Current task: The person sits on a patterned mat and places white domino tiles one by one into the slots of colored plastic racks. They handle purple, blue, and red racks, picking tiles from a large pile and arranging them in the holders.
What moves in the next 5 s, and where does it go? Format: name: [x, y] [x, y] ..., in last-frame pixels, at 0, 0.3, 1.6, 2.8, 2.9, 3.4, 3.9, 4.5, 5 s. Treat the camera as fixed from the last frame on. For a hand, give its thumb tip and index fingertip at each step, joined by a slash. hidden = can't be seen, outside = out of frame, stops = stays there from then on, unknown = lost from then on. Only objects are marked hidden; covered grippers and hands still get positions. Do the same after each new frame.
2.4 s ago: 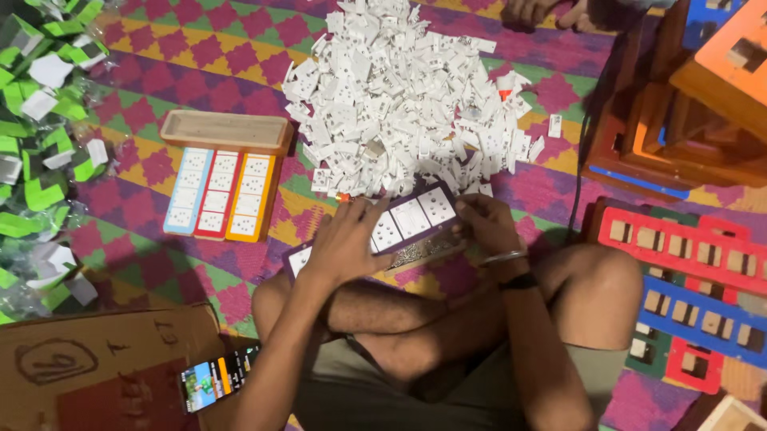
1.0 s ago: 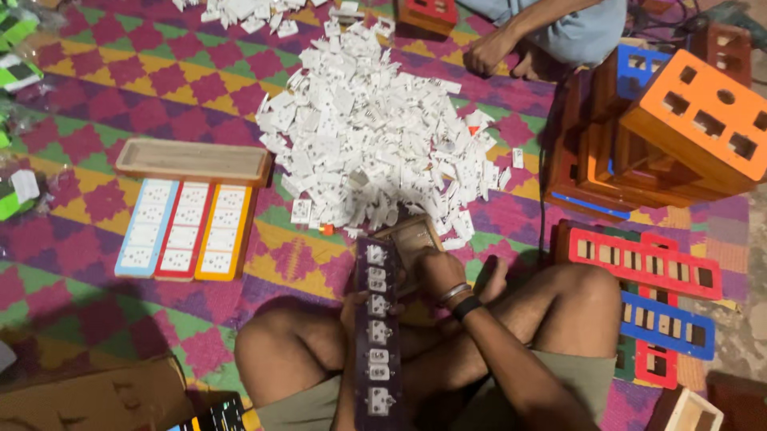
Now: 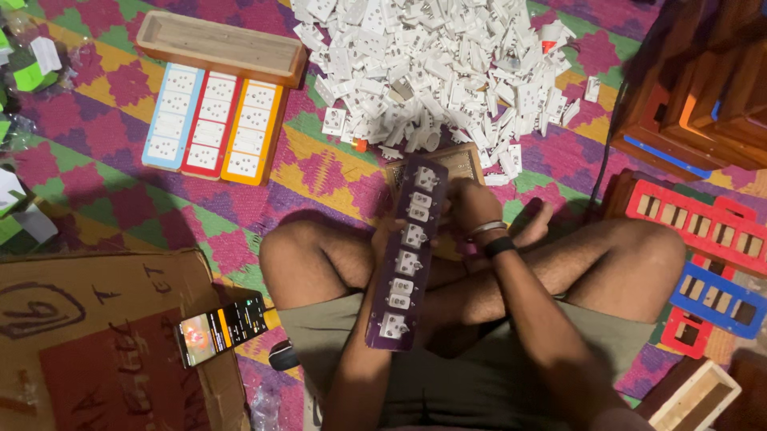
purple panel with white sockets: [407, 254] [411, 254] [405, 257] [398, 257] [399, 259] [404, 261] [419, 259] [433, 264] [434, 261]
left hand: [402, 220]/[426, 192] [407, 218]/[425, 200] [396, 225]/[423, 217] [385, 219]/[409, 195] [388, 224]/[414, 200] [400, 226]/[422, 212] [425, 227]/[439, 209] [443, 237]/[452, 190] [446, 236]/[450, 189]
right hand: [449, 195]/[448, 187] [455, 182]/[449, 179] [433, 188]/[436, 183] [472, 201]/[471, 196] [459, 209]/[467, 203] [452, 201]/[455, 193] [464, 188]/[464, 184] stops

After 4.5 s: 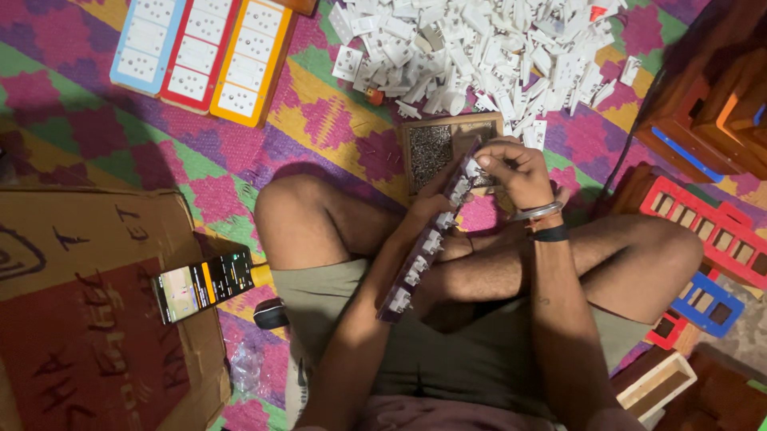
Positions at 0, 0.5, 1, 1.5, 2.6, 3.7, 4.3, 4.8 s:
purple panel with white sockets: [434, 231] [434, 228] [436, 230] [434, 233] [470, 204] outside outside outside
left hand: [451, 205]/[466, 157] [453, 205]/[464, 155] [454, 211]/[464, 160] [449, 213]/[462, 165] [480, 248]/[452, 177] outside outside [335, 22]/outside
right hand: [483, 162]/[480, 157] [478, 159]/[480, 155] [484, 145]/[487, 150] [482, 159]/[492, 159] [568, 152]/[558, 176] [541, 187]/[554, 177] [523, 196]/[535, 182] [520, 189]/[530, 170]

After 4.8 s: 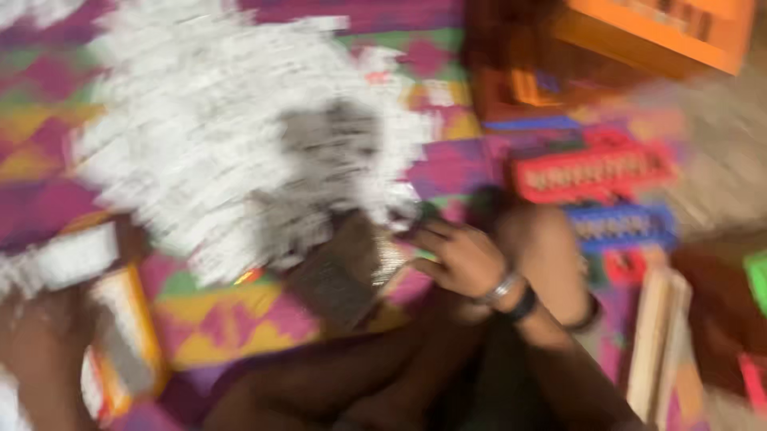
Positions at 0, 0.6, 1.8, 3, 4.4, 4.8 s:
blue-topped slotted wooden box: [614, 227] [598, 231] [335, 364] [269, 366] [283, 322] [269, 338]
left hand: [160, 273]/[99, 212] [296, 316]/[260, 282] [342, 385]/[328, 340] [219, 400]/[273, 327] [260, 327]/[290, 284] [238, 349]/[266, 291]
right hand: [414, 263]/[411, 241] [591, 251]/[590, 203] [367, 373]/[360, 319] [372, 310]/[363, 294] [327, 361]/[320, 339] [346, 347]/[326, 331]

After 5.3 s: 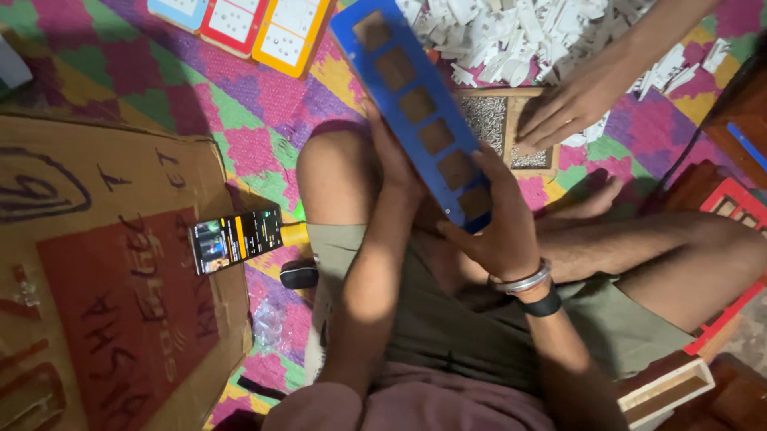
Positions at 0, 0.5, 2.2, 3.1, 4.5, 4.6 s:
blue-topped slotted wooden box: [417, 114] [416, 118] [415, 110] [375, 114] stops
left hand: [360, 104]/[420, 72] [357, 109]/[412, 87] [368, 96]/[407, 73] [318, 123]/[355, 86] stops
right hand: [441, 227]/[479, 152] [432, 216]/[467, 161] [450, 192]/[463, 173] [440, 212]/[454, 178] [399, 216]/[413, 184] [399, 216]/[413, 183]

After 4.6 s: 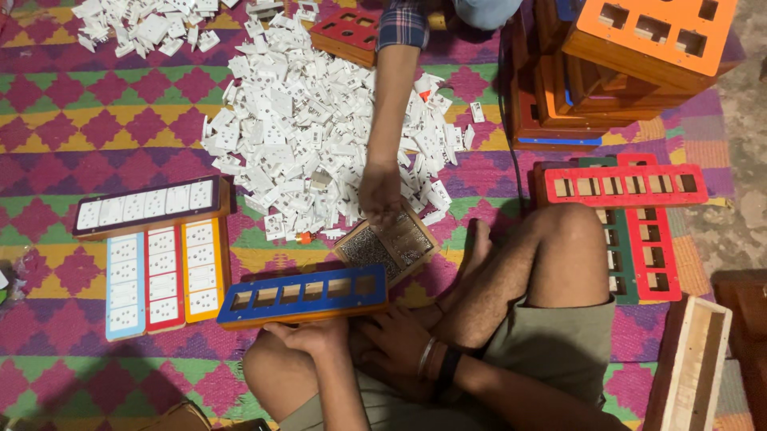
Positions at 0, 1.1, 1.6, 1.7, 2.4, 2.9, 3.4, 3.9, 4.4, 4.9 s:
blue-topped slotted wooden box: [304, 296] [304, 292] [313, 283] [321, 282] [339, 291] [339, 296] [345, 294] [360, 287] [365, 282] [305, 286]
left hand: [264, 327]/[282, 285] [263, 323]/[277, 277] [285, 309]/[304, 274] [289, 305]/[315, 271] [288, 299]/[333, 256] [282, 307]/[334, 264] [290, 304]/[333, 267] [312, 289]/[339, 268] [325, 278]/[339, 262] [315, 295]/[326, 279]
right hand: [365, 358]/[359, 325] [378, 354]/[371, 326] [398, 283]/[388, 272] [392, 291]/[383, 276] [395, 309]/[392, 288] [399, 312]/[393, 289] [399, 309]/[394, 290] [400, 330]/[391, 279] [410, 341]/[393, 284] [376, 360]/[374, 289]

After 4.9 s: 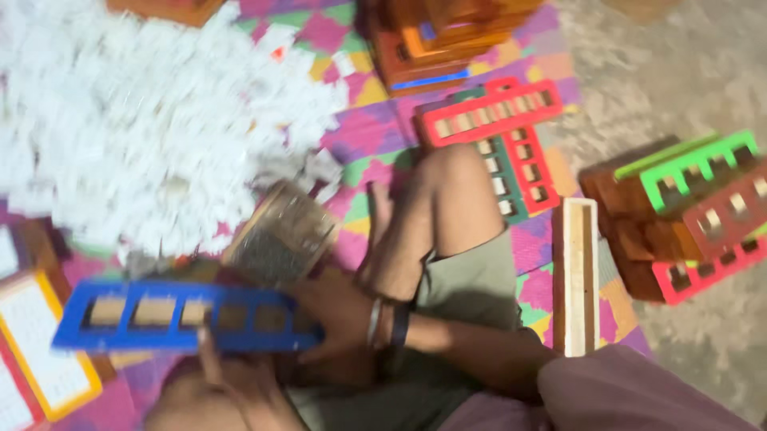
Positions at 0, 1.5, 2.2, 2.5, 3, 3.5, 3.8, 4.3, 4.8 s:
blue-topped slotted wooden box: [192, 317] outside outside outside outside hidden hidden hidden hidden
left hand: [211, 320]/[222, 296] [220, 16]/[243, 22] [220, 2]/outside outside/[246, 1] [247, 14]/[261, 20] [246, 55]/[243, 54] [233, 143]/[227, 137] [229, 186]/[221, 179] [352, 155]/[340, 138]
right hand: [301, 366]/[277, 291] [304, 279]/[302, 261] [305, 302]/[298, 291] [304, 300]/[298, 291] [307, 299]/[305, 295] [307, 312]/[301, 297] [310, 326]/[300, 304] [306, 328]/[295, 302] [317, 326]/[310, 306]

